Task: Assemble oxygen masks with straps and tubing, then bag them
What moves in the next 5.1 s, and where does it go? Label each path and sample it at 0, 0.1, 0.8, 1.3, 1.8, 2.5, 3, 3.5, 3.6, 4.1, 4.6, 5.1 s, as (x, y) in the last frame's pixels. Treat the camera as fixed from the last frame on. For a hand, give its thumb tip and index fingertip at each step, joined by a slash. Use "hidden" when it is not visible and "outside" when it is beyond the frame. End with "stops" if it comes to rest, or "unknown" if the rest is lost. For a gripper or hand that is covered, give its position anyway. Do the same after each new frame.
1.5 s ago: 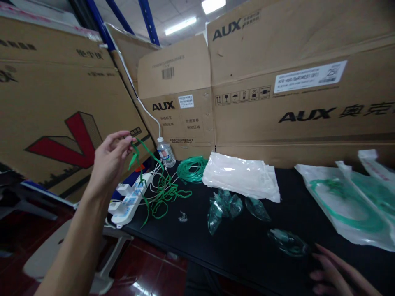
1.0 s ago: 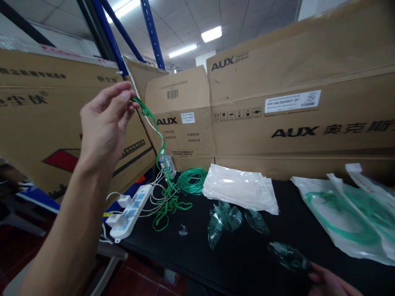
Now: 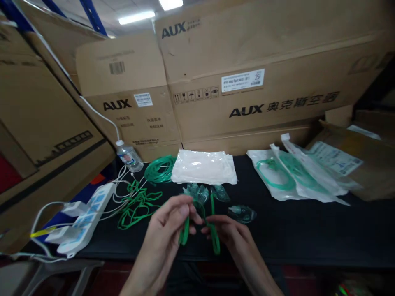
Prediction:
green elastic strap: (207, 224) (212, 224) (247, 232) (263, 250) (248, 255) (243, 252) (245, 254) (240, 249) (240, 251) (240, 251) (237, 253) (231, 255)
clear green oxygen mask: (242, 214) (242, 214) (242, 214) (244, 212) (236, 214) (233, 217) (232, 217) (228, 215) (229, 216) (229, 218) (230, 226) (231, 228)
left hand: (192, 202)/(191, 198) (198, 218)/(198, 217) (214, 229)/(221, 227) (240, 218)/(244, 204) (232, 202)/(234, 206) (231, 209)/(229, 207) (235, 213)/(229, 210) (233, 218)/(230, 214) (234, 220)/(230, 215) (233, 221)/(230, 218) (235, 233)/(229, 220) (229, 230)/(234, 228)
right hand: (218, 217)/(206, 222) (232, 230)/(221, 233) (290, 222)/(292, 213) (294, 216)/(290, 214) (258, 218)/(258, 221) (250, 214)/(251, 208) (247, 218)/(242, 211) (246, 223)/(247, 225) (247, 225)/(244, 222) (244, 226)/(241, 222) (243, 226)/(246, 228) (237, 236)/(238, 229)

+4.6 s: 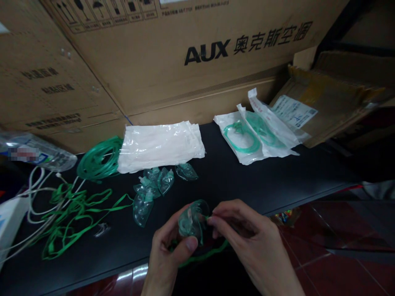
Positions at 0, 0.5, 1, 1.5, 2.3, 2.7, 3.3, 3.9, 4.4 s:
green elastic strap: (202, 257) (194, 265) (196, 265) (205, 262) (210, 258) (214, 266) (210, 261) (213, 249) (211, 277)
clear green oxygen mask: (194, 221) (195, 224) (197, 223) (198, 222) (197, 240) (203, 240) (198, 243) stops
left hand: (199, 231)/(195, 208) (190, 232)/(201, 215) (193, 227)/(203, 220) (198, 225)/(205, 217) (193, 252)/(200, 230) (189, 239)/(202, 235) (187, 243)/(201, 229) (189, 258)/(200, 237) (192, 257)/(203, 236)
right hand: (208, 219)/(213, 221) (200, 241)/(203, 224) (198, 243)/(213, 236) (204, 235)/(212, 238) (219, 245)/(208, 251) (218, 250)/(208, 259) (219, 252)/(217, 259) (218, 242)/(209, 242) (217, 231)/(209, 230)

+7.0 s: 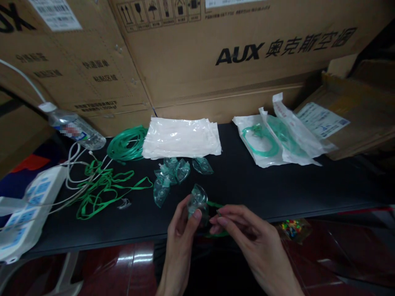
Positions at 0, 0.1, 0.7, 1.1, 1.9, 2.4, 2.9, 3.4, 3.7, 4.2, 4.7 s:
green elastic strap: (217, 222) (218, 226) (222, 222) (226, 211) (219, 218) (216, 234) (230, 245) (224, 233) (221, 226) (218, 225) (212, 222)
clear green oxygen mask: (198, 204) (199, 207) (203, 215) (209, 218) (202, 220) (207, 228) (208, 229) (204, 224) (207, 222) (203, 217) (196, 212)
left hand: (200, 207)/(196, 197) (201, 209)/(196, 199) (199, 218)/(199, 201) (198, 223)/(197, 204) (210, 234)/(197, 205) (210, 240)/(203, 210) (208, 236)/(207, 210) (210, 231)/(208, 206) (213, 228)/(208, 205) (209, 228)/(199, 205) (186, 215)/(187, 199)
right hand: (220, 217)/(220, 213) (220, 218)/(217, 217) (223, 233)/(217, 232) (222, 244)/(213, 240) (222, 244)/(214, 241) (220, 244)/(216, 249) (219, 241)/(207, 236) (222, 229)/(215, 229) (229, 248)/(213, 252) (230, 265)/(221, 277) (228, 232)/(220, 231)

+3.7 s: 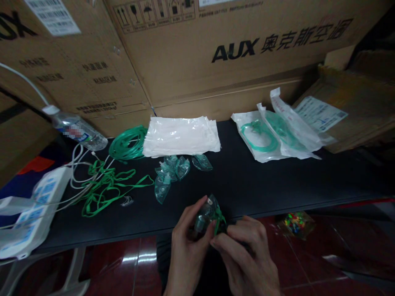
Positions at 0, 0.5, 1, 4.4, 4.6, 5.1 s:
green elastic strap: (219, 219) (216, 217) (211, 215) (247, 194) (253, 196) (265, 190)
clear green oxygen mask: (207, 215) (202, 210) (195, 206) (251, 174) (266, 171) (274, 171)
coiled green oxygen tubing: hidden hidden hidden outside (86, 5) (218, 186)
left hand: (213, 221)/(207, 199) (208, 220)/(199, 199) (186, 209)/(186, 194) unknown
right hand: (227, 239)/(212, 242) (227, 253)/(219, 264) (226, 224)/(218, 223) (261, 175)/(249, 173) (277, 173)/(266, 172) (272, 172)/(266, 170)

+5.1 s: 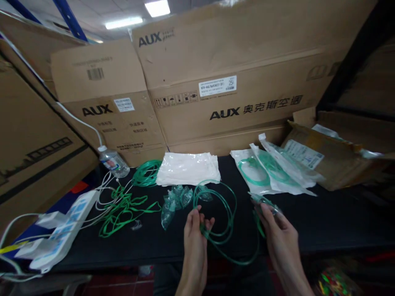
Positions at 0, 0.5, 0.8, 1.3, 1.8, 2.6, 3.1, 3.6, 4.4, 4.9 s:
green elastic strap: (260, 224) (240, 187) (251, 204) (270, 208) (256, 205) (269, 206) (259, 191) (257, 197) (262, 203) (264, 207)
clear green oxygen mask: (265, 205) (235, 186) (268, 206) (262, 207) (278, 208) (285, 208) (273, 198) (273, 203) (277, 215) (279, 222)
coiled green oxygen tubing: (215, 214) (217, 223) (217, 223) (224, 228) (216, 219) (214, 221) (211, 219) stops
left hand: (200, 205)/(202, 206) (194, 229)/(193, 216) (195, 216)/(192, 203) (202, 216)/(206, 207) (253, 220)/(250, 217) (245, 210)/(245, 203) (246, 215)/(250, 213) (244, 216)/(252, 215) (246, 223)/(253, 225) (244, 214)/(253, 232)
right hand: (262, 205)/(260, 203) (233, 187)/(231, 184) (262, 208)/(259, 204) (261, 208)/(255, 204) (276, 209)/(270, 206) (281, 209)/(280, 208) (266, 203)/(267, 198) (263, 208)/(266, 212) (261, 221)/(264, 220) (260, 224)/(264, 225)

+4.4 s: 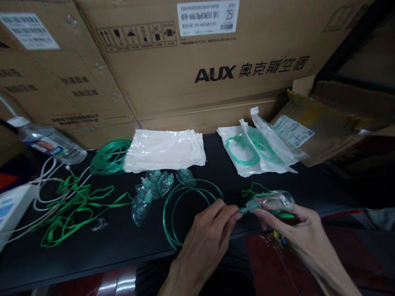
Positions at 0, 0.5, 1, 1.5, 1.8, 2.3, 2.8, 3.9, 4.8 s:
green elastic strap: (254, 190) (255, 193) (257, 194) (258, 197) (252, 193) (237, 189) (225, 189) (227, 209) (222, 242)
clear green oxygen mask: (272, 203) (271, 210) (269, 210) (271, 217) (262, 213) (256, 200) (251, 199) (250, 212) (289, 274)
coiled green oxygen tubing: (192, 214) (192, 215) (191, 215) (191, 215) (187, 214) (191, 228) (213, 245) (220, 247) (231, 265)
left hand: (237, 216)/(243, 214) (234, 206)/(243, 223) (233, 214)/(237, 205) (225, 218)/(238, 224) (229, 221)/(237, 233) (168, 224)/(162, 212) (178, 224)/(183, 216) (223, 217)/(228, 213) outside/(226, 252)
right hand: (253, 211)/(256, 208) (251, 213)/(254, 213) (250, 212)/(252, 210) (249, 217)/(251, 217) (245, 218)/(246, 216) (260, 203)/(251, 189) (240, 201)/(243, 171) (235, 218)/(228, 194) (269, 253)/(260, 226)

